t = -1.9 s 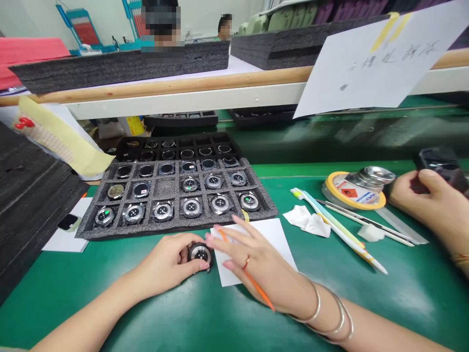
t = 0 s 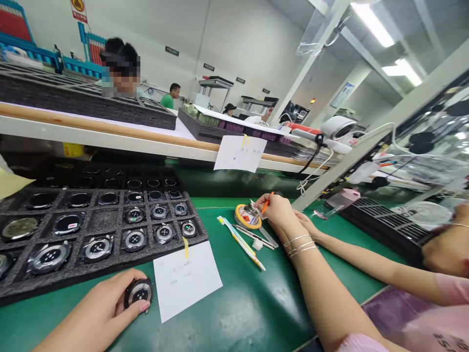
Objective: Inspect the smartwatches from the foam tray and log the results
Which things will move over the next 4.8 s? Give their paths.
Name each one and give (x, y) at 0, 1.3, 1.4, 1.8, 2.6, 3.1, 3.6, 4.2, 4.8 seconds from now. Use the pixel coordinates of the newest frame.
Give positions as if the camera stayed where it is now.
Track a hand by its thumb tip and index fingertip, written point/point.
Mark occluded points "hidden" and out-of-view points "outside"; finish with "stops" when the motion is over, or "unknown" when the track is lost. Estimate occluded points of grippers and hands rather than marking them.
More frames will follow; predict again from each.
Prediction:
orange plastic pry tool: (265, 207) (169, 280) (161, 277) (206, 223) (185, 233) (185, 234) (186, 235) (167, 253) (160, 257)
round black smartwatch body: (139, 294) (140, 296) (141, 297) (141, 297) (104, 224) stops
round black smartwatch body with sticker: (67, 224) (67, 224) (67, 224) (67, 224) (67, 227) (67, 229) (57, 231) (105, 255) (115, 276)
white cleaning cloth: (254, 204) (147, 280) (135, 275) (187, 226) (227, 238) stops
left hand: (147, 295)/(147, 287) (152, 299)/(146, 301) (151, 299)/(146, 301) (149, 304)/(150, 292) (111, 226)/(110, 215) (65, 213)/(70, 216) (77, 225)/(66, 224) (122, 251)/(116, 243) (127, 260)/(131, 268)
right hand: (253, 202)/(257, 203) (149, 282)/(150, 287) (145, 278)/(146, 285) (193, 225)/(195, 228) (172, 229)/(176, 237) (171, 230)/(176, 239) (172, 230)/(176, 239) (142, 250)/(143, 258) (128, 274)/(130, 259)

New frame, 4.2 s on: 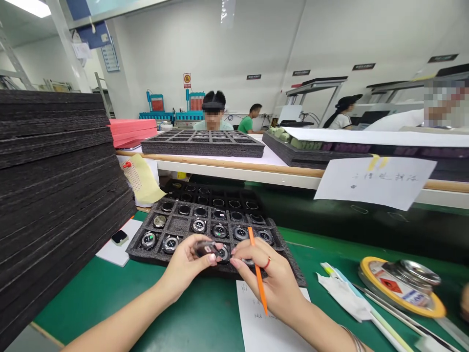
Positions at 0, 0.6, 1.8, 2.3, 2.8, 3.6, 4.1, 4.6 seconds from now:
orange plastic pry tool: (258, 271) (250, 271) (287, 244) (281, 254) (259, 280) (247, 292) (248, 293) (251, 292)
round black smartwatch body with sticker: (206, 250) (213, 268) (222, 272) (223, 273) (222, 276) (222, 279) stops
clear protective film: hidden (213, 266) (248, 226) (248, 250) (222, 279) hidden hidden hidden
left hand: (220, 252)/(213, 245) (223, 261)/(222, 270) (212, 252)/(238, 266) (213, 252)/(238, 267) (214, 256)/(229, 273) (220, 261)/(225, 271) (221, 268)/(223, 279) (220, 273)/(213, 278)
right hand: (235, 258)/(235, 265) (223, 273)/(225, 261) (254, 235)/(255, 224) (249, 241)/(254, 245) (230, 267)/(232, 269) (219, 301)/(217, 255) (219, 307)/(217, 258) (220, 321)/(220, 261)

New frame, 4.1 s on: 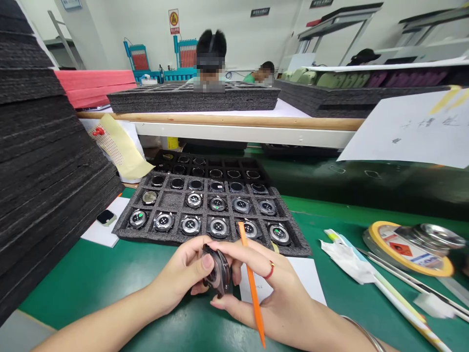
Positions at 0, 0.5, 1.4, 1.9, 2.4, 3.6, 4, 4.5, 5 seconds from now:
orange plastic pry tool: (252, 284) (258, 285) (258, 282) (256, 282) (262, 268) (268, 282) (266, 282) (265, 279) (262, 283)
round black smartwatch body with sticker: (218, 272) (214, 272) (211, 260) (214, 260) (218, 262) (221, 271) (220, 266) stops
left hand: (217, 257)/(220, 263) (216, 264)/(207, 263) (225, 262)/(204, 257) (228, 262)/(219, 252) (230, 267)/(231, 257) (238, 273)/(235, 265) (224, 266)/(232, 267) (214, 244)/(228, 268) (217, 246)/(227, 268)
right hand: (216, 296)/(212, 245) (216, 317)/(215, 250) (227, 266)/(228, 274) (230, 267)/(231, 276) (226, 256)/(223, 250) (240, 265)/(230, 272) (238, 262)/(229, 267) (238, 263)/(230, 269) (235, 261)/(226, 268)

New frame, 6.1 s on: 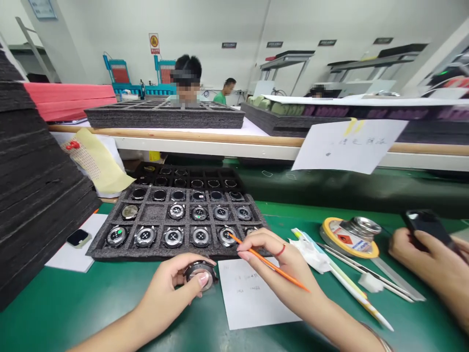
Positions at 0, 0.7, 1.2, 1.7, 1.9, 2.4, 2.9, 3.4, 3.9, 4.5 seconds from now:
orange plastic pry tool: (268, 263) (440, 237) (417, 237) (233, 292) (234, 288) (234, 285) (236, 288) (245, 298) (235, 291) (248, 309)
round black smartwatch body with sticker: (199, 276) (198, 285) (198, 291) stops
right hand: (245, 248)/(241, 250) (432, 218)/(405, 226) (388, 224)/(380, 234) (218, 294)/(213, 297) (217, 284)/(217, 292) (218, 283)/(219, 293) (220, 285)/(221, 294) (226, 285)/(225, 297) (223, 286)/(222, 295) (231, 293)/(228, 303)

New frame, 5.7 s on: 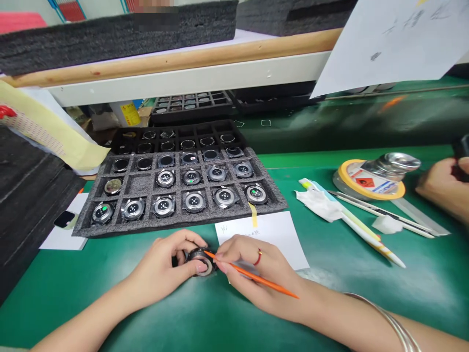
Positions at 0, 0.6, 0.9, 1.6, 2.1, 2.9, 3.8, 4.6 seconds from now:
orange plastic pry tool: (251, 275) (253, 281) (255, 282) (251, 280) (264, 288) (263, 258) (255, 272) (248, 271)
round black smartwatch body with sticker: (201, 262) (203, 269) (201, 269) (202, 270) (204, 273) (199, 259) (200, 259) (197, 256)
left hand: (206, 262)/(206, 250) (208, 267)/(211, 260) (208, 267)/(210, 260) (210, 269)/(209, 264) (209, 271)/(210, 266) (203, 258)/(209, 242) (205, 258)/(207, 247) (204, 254)/(203, 245)
right hand: (223, 265)/(226, 273) (223, 264)/(224, 272) (226, 268)/(227, 276) (228, 271)/(230, 279) (230, 269)/(232, 280) (234, 250)/(230, 252) (230, 262)/(233, 272) (227, 263)/(230, 274)

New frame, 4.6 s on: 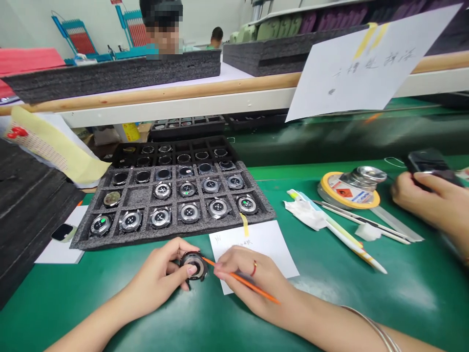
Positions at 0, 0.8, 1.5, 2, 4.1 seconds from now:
orange plastic pry tool: (240, 280) (242, 284) (235, 274) (237, 281) (431, 167)
round black smartwatch body with sticker: (193, 266) (194, 266) (198, 263) (203, 265) (188, 260)
left hand: (200, 264)/(199, 255) (200, 263)/(200, 255) (203, 261)/(205, 250) (205, 275)/(210, 247) (196, 260)/(198, 249)
right hand: (221, 272)/(224, 282) (221, 275)/(224, 286) (213, 265)/(213, 265) (217, 263)/(217, 270) (397, 155)/(385, 173)

